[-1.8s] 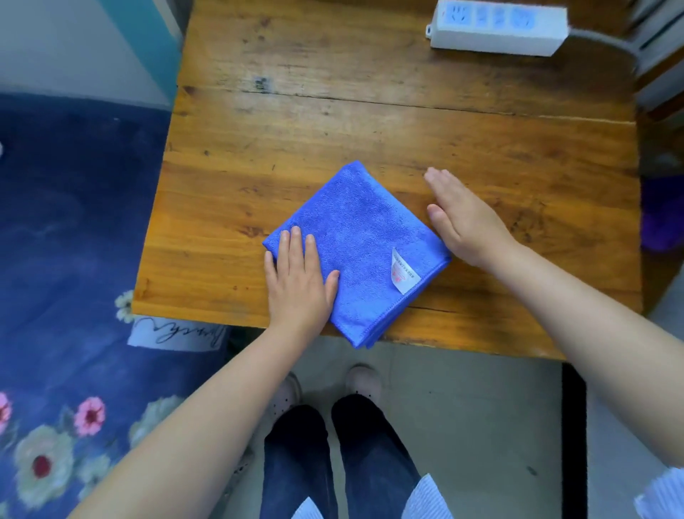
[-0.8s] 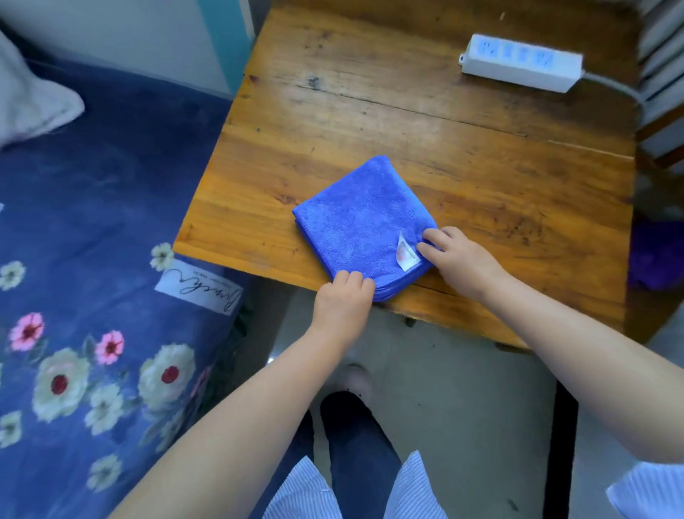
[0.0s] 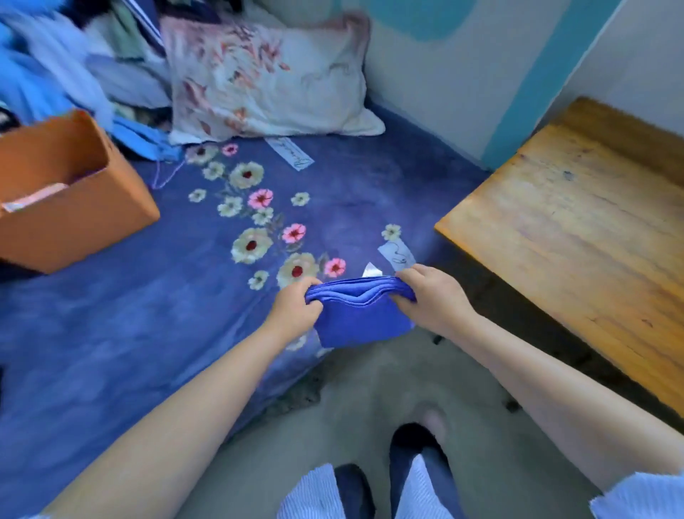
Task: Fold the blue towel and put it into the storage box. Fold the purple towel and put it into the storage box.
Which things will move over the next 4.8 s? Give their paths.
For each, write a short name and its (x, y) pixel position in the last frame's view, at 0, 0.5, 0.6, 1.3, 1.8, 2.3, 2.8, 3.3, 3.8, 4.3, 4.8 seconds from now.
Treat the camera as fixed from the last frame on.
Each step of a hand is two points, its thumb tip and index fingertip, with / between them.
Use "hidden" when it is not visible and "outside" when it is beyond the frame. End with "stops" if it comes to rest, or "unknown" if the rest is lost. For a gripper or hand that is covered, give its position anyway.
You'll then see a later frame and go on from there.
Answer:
blue towel: (361, 312) (143, 346) (97, 334) outside (49, 163) (102, 183) (112, 190) (120, 189) (120, 189) (120, 189) hidden
left hand: (313, 301)/(323, 287) (87, 362)/(81, 355) (38, 349)/(33, 347) outside (30, 178)/(30, 174) (76, 176)/(72, 178) (82, 180)/(75, 182) (110, 184)/(99, 175) (88, 176)/(86, 168) outside outside
right hand: (392, 292)/(399, 278) (133, 308)/(146, 294) (99, 298)/(108, 284) (4, 109)/outside (62, 151)/(45, 137) (111, 155)/(108, 154) (116, 164)/(119, 160) (123, 176)/(124, 164) (108, 169)/(107, 156) (17, 80)/(20, 82) outside

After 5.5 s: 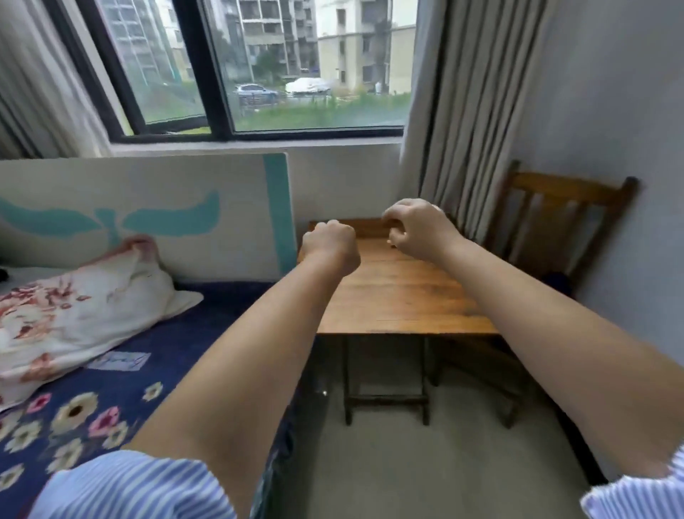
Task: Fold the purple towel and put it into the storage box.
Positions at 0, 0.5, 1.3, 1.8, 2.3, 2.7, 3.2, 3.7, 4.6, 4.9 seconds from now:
purple towel: hidden (526, 315) (526, 315) (525, 318) (532, 273) (500, 195) (398, 187) (365, 228) (372, 291) (372, 279)
left hand: (342, 246)/(341, 239) (515, 215)/(509, 213) (519, 266)/(516, 270) (510, 307)/(508, 311) (516, 254)/(511, 260) (475, 169)/(472, 175) (373, 151)/(372, 156) (338, 215)/(338, 221) (354, 302)/(349, 308) (324, 282)/(327, 286)
right hand: (392, 225)/(382, 215) (592, 214)/(579, 209) (554, 283)/(552, 284) (532, 319)/(531, 318) (551, 268)/(551, 269) (516, 171)/(514, 173) (425, 142)/(421, 145) (397, 208)/(388, 211) (394, 274)/(395, 276) (402, 258)/(403, 260)

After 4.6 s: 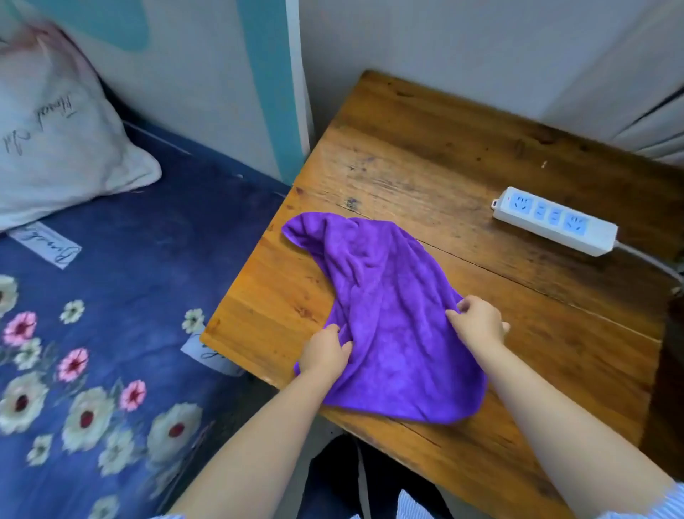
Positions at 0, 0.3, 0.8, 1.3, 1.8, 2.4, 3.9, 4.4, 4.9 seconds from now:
purple towel: (393, 319) (398, 312) (391, 320) (443, 165) (471, 74) (353, 314) (367, 305) (372, 307) (377, 312)
left hand: (344, 340)/(333, 342) (291, 300)/(298, 302) (311, 352)/(310, 364) (295, 2)/(302, 4) (263, 14)/(272, 31) (226, 320)/(225, 312) (346, 238)/(349, 228) (382, 233)/(374, 236) (402, 236)/(403, 237)
right hand: (452, 309)/(454, 311) (490, 290)/(490, 292) (491, 322)/(486, 327) (628, 21)/(643, 10) (676, 69)/outside (421, 437)/(420, 454) (469, 275)/(467, 279) (463, 293)/(472, 290) (507, 292)/(499, 297)

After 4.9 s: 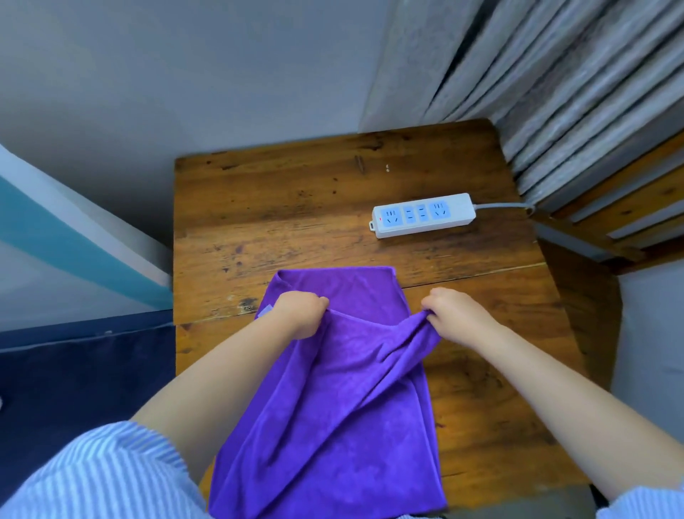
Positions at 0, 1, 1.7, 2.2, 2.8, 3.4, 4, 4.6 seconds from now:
purple towel: (337, 396) (337, 387) (316, 414) (256, 479) (187, 436) (242, 390) (240, 300) (266, 459)
left hand: (313, 308)/(314, 304) (295, 293)/(292, 293) (178, 307)/(177, 310) (25, 389)/(27, 387) outside outside (18, 342)/(29, 330) outside
right hand: (428, 308)/(424, 313) (399, 272)/(399, 271) (397, 331)/(399, 329) (399, 402)/(395, 402) (532, 385)/(501, 314) (463, 217)/(473, 211) (449, 325)/(456, 338) outside

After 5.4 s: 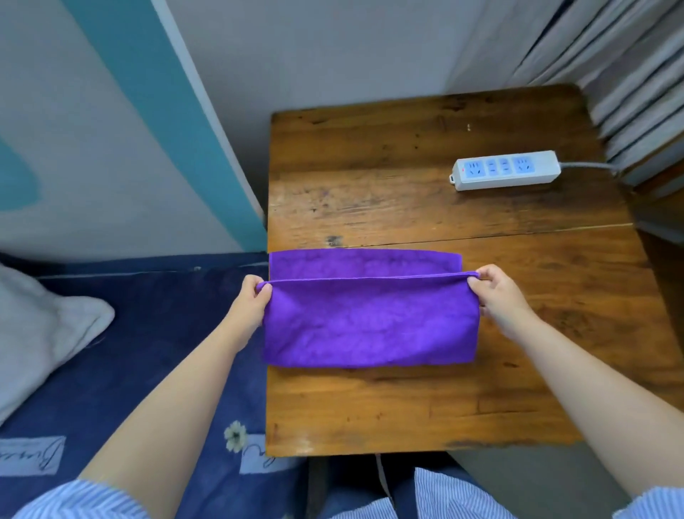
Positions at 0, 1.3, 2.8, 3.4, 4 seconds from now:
left hand: (266, 283)/(267, 292) (278, 250)/(275, 255) (336, 320)/(330, 286) (416, 267)/(414, 251) (452, 244)/(459, 246)
right hand: (468, 278)/(471, 283) (460, 248)/(463, 252) (409, 287)/(415, 258) (446, 344)/(470, 334) (483, 324)/(490, 321)

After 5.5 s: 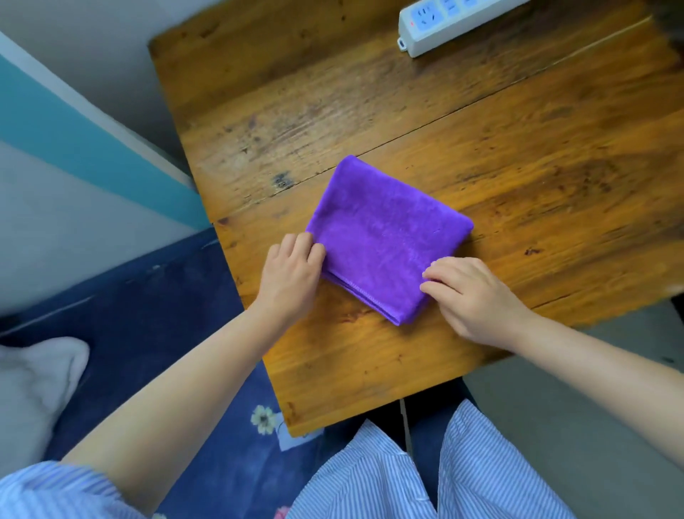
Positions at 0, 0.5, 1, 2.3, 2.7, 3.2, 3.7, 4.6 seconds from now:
purple towel: (385, 238) (372, 236) (372, 236) outside outside outside outside outside
left hand: (300, 287)/(307, 268) (419, 330)/(381, 287) (389, 283)/(378, 260) outside outside outside outside outside
right hand: (445, 293)/(427, 289) (493, 250)/(441, 229) (474, 235)/(440, 232) outside outside outside outside outside

